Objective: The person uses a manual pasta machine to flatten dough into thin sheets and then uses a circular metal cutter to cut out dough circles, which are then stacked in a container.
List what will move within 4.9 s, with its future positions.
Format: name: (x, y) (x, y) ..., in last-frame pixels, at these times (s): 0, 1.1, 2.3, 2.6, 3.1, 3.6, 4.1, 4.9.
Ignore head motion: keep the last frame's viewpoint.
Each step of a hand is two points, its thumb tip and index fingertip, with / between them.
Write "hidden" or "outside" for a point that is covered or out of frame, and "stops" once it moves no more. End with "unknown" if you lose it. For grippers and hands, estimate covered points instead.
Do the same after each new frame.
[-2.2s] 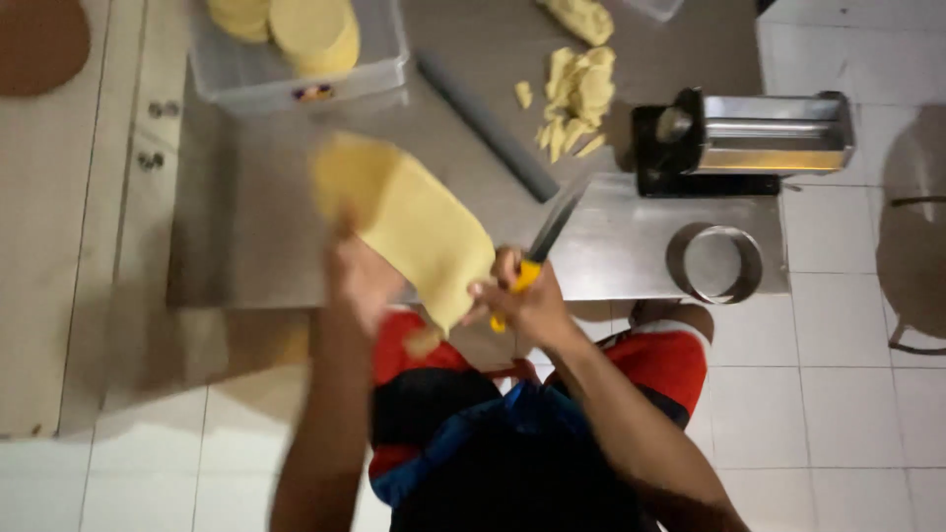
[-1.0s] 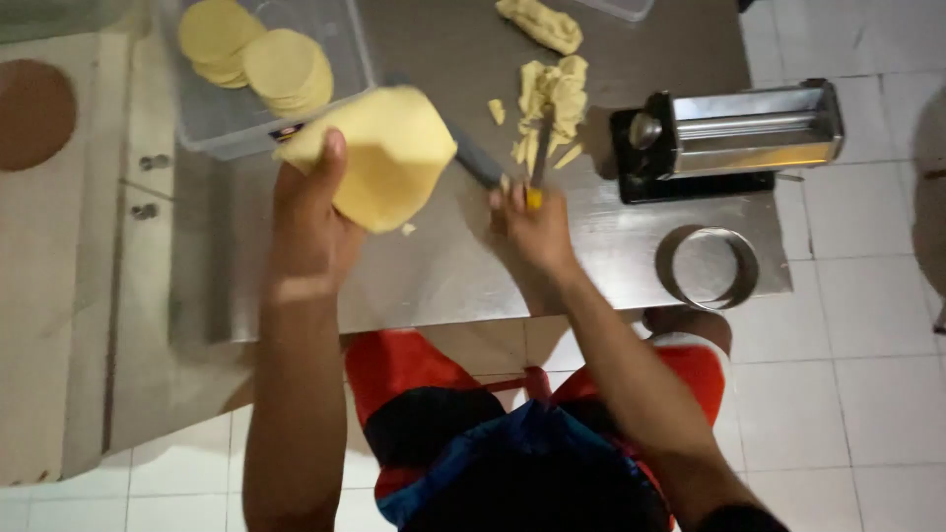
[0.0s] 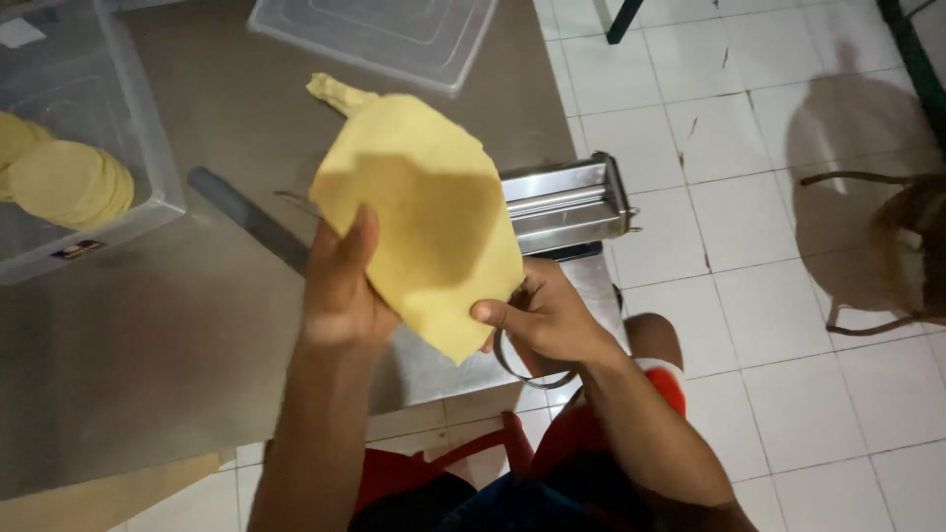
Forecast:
yellow dough sheet: (421, 225) (608, 112) (567, 122) (564, 113) (571, 117) (566, 119) (537, 120) (528, 135)
pasta machine crank handle: (633, 220) hidden hidden hidden (625, 224) (646, 266) (695, 213) (625, 220)
left hand: (376, 193)/(398, 142) (575, 55)/(588, 48) (563, 61)/(599, 27) (544, 53)/(571, 27) (549, 57)/(580, 43) (539, 53)/(573, 39) (509, 42)/(527, 34) (497, 64)/(510, 70)
right hand: (471, 315)/(466, 305) (584, 208)/(611, 151) (556, 198)/(585, 202) (581, 198)/(598, 166) (609, 247)/(617, 245) (655, 306)/(654, 308) (755, 208)/(739, 220) (612, 226)/(607, 230)

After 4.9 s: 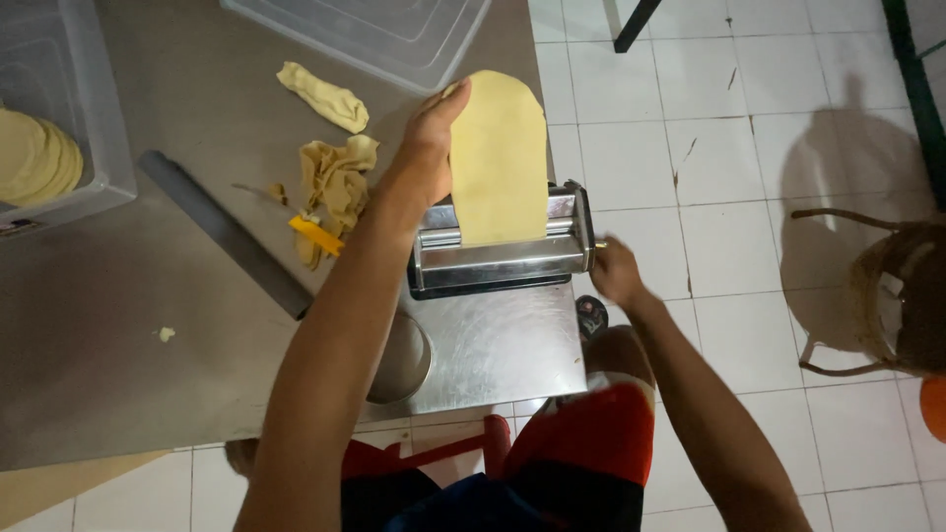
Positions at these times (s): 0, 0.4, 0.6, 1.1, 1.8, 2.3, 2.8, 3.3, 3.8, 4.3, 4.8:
yellow dough sheet: (498, 158) (499, 165) (499, 166) (498, 164) (504, 175) (501, 184) (504, 194) (507, 201) (505, 209) (509, 216) (506, 228)
pasta machine crank handle: (602, 247) (644, 299) (662, 248) (600, 222) (659, 230) (606, 243) (664, 270) (606, 226) (654, 292) (601, 201) (622, 308)
left hand: (468, 82)/(485, 87) (471, 90)/(480, 89) (474, 98)/(485, 96) (476, 99)/(498, 90) (490, 121)/(498, 106) (502, 144)/(505, 127) (502, 150)/(508, 151) (503, 137)/(472, 156) (509, 157)/(464, 162) (519, 179)/(514, 185) (508, 169)/(498, 196)
right hand: (586, 254)/(581, 256) (695, 343)/(670, 339) (725, 222)/(713, 257) (588, 186)/(592, 198) (738, 220)/(722, 234) (584, 230)/(585, 238) (743, 283)/(723, 285) (590, 196)/(592, 208) (743, 340)/(712, 328) (609, 150)/(609, 164) (654, 369)/(653, 371)

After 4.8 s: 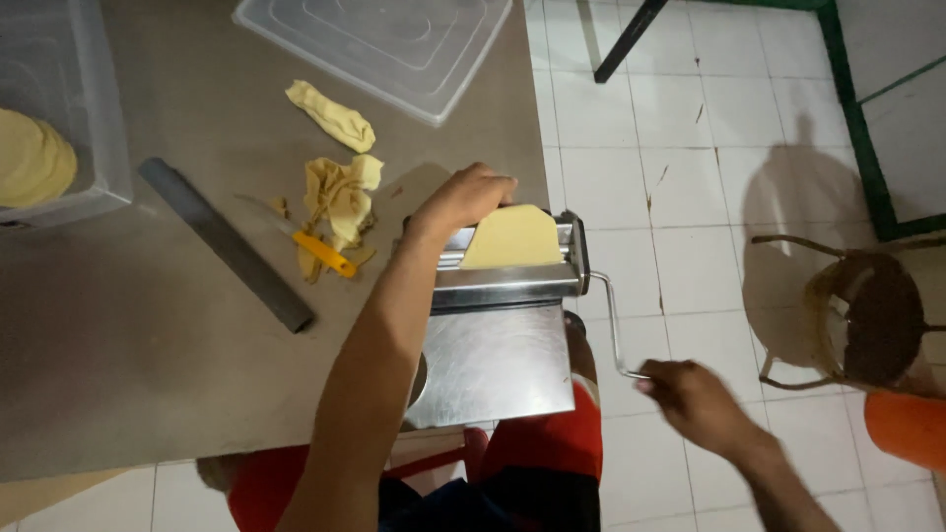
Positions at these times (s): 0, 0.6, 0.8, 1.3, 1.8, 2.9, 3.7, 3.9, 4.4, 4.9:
yellow dough sheet: (513, 238) (513, 238) (513, 238) (513, 238) (513, 238) (513, 238) (516, 271) (517, 278) (519, 297) (522, 300)
pasta machine crank handle: (613, 325) (599, 214) (598, 279) (651, 249) (598, 281) (598, 299) (600, 251) (598, 264) (587, 282) (587, 282)
left hand: (513, 192)/(502, 216) (501, 187)/(516, 215) (469, 208)/(475, 201) (483, 200)/(481, 210) (504, 186)/(489, 199) (488, 196)/(489, 205) (424, 299)/(428, 298) (470, 341)/(462, 310) (510, 294)/(522, 301) (502, 293)/(513, 311)
right hand: (642, 383)/(640, 384) (616, 161)/(608, 175) (573, 281)/(571, 277) (734, 243)/(730, 250) (586, 299)/(583, 302) (600, 326)/(596, 334) (586, 214)/(581, 215) (585, 268)/(579, 265) (588, 314)/(594, 289) (539, 303)/(538, 298)

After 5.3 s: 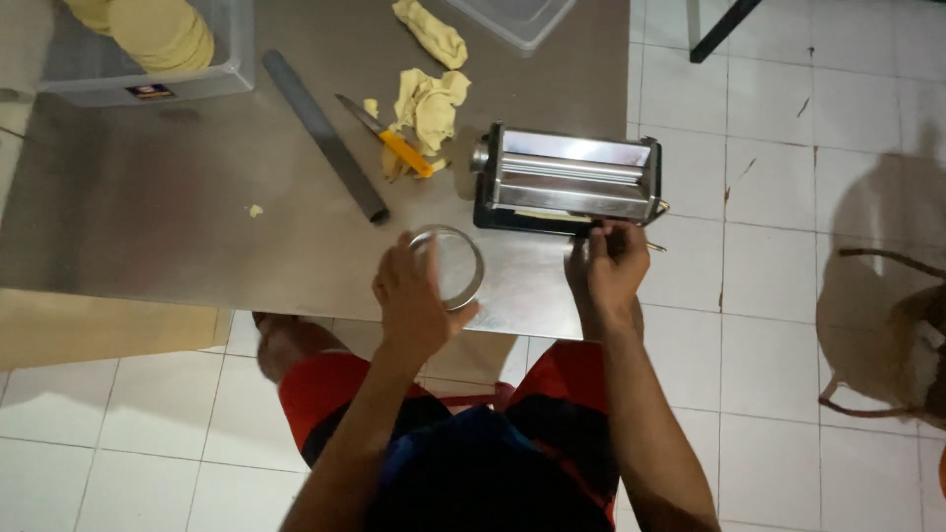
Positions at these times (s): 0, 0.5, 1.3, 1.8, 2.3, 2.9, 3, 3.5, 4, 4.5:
yellow dough sheet: (554, 216) (561, 223) (572, 237) (575, 238) (576, 256) (494, 210) (421, 192) (270, 258) (258, 248) (262, 253)
round metal ring cutter: (442, 269) (421, 181) (411, 188) stops
left hand: (475, 298)/(432, 237) (439, 223)/(407, 172) (546, 242)/(546, 207) (546, 251)/(553, 222) (590, 271)/(601, 261) (443, 140)/(473, 167) (334, 98)/(385, 161) (103, 198)/(152, 195) (99, 230)/(134, 217) (133, 243)/(148, 220)
right hand: (600, 227)/(605, 224) (589, 211)/(600, 206) (584, 271)/(587, 264) (582, 263)/(586, 252) (605, 253)/(610, 241) (513, 308)/(496, 293) (502, 306)/(474, 294) (437, 281)/(421, 267) (376, 253)/(374, 235) (402, 263)/(408, 239)

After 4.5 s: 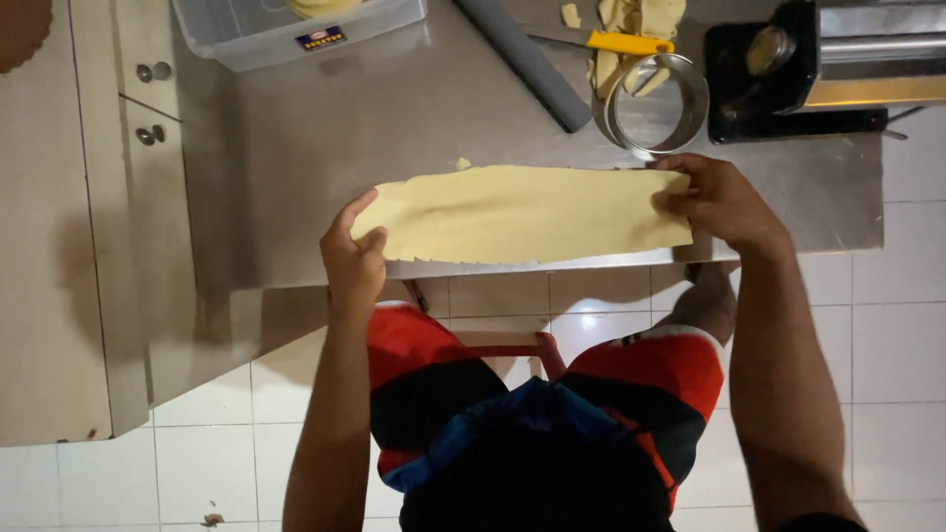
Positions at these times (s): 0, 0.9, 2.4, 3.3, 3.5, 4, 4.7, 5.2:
yellow dough sheet: (520, 213) (513, 217) (589, 212) (602, 210) (595, 208) (599, 209) (600, 200) (581, 196)
left hand: (382, 224)/(376, 195) (385, 235)/(363, 195) (560, 229)/(564, 187) (589, 232)/(582, 179) (600, 231)/(581, 170) (591, 235)/(550, 162) (601, 227)/(554, 160) (618, 212)/(601, 155)
right hand: (663, 199)/(657, 172) (489, 260)/(489, 256) (628, 197)/(635, 184) (659, 206)/(670, 176) (605, 223)/(610, 176) (633, 235)/(660, 181) (619, 229)/(637, 172) (626, 230)/(632, 178)

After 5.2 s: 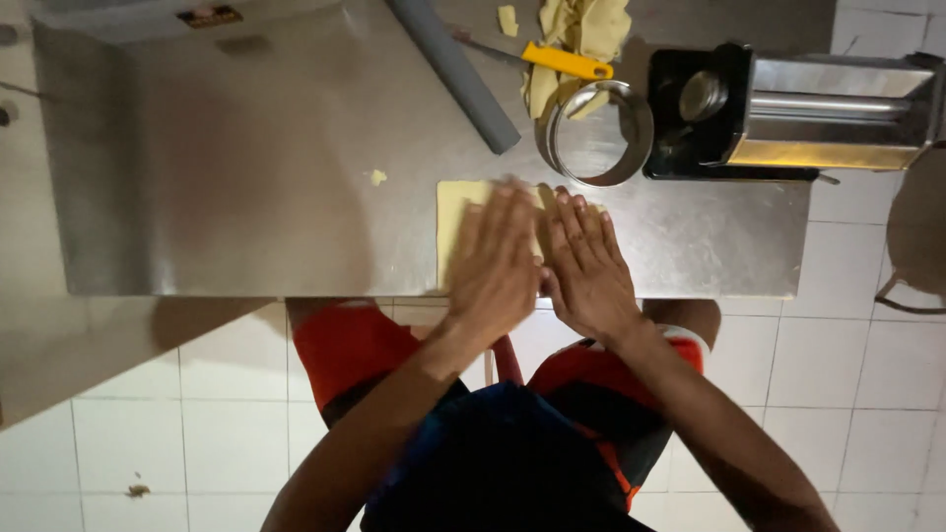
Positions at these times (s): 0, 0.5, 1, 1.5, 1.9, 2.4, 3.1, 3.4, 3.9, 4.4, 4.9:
yellow dough sheet: (495, 229) (509, 234) (513, 239) (506, 244) (525, 246) (519, 239) (525, 225) (588, 268) (641, 326) (757, 353) outside
left hand: (532, 250)/(516, 189) (597, 285)/(592, 234) (625, 312)/(606, 255) (592, 301)/(557, 248) (509, 229)/(465, 185) (511, 227)/(465, 191) (452, 221)/(432, 216) (523, 258)/(518, 262) (521, 232)/(530, 214) (522, 284)/(592, 258) (907, 416)/outside
right hand: (540, 267)/(549, 214) (595, 270)/(588, 213) (616, 296)/(588, 232) (602, 289)/(572, 238) (560, 297)/(547, 236) (545, 282)/(532, 220) (670, 272)/(660, 260) (643, 279)/(643, 235) (701, 351)/(665, 321) (803, 404)/(775, 372) outside

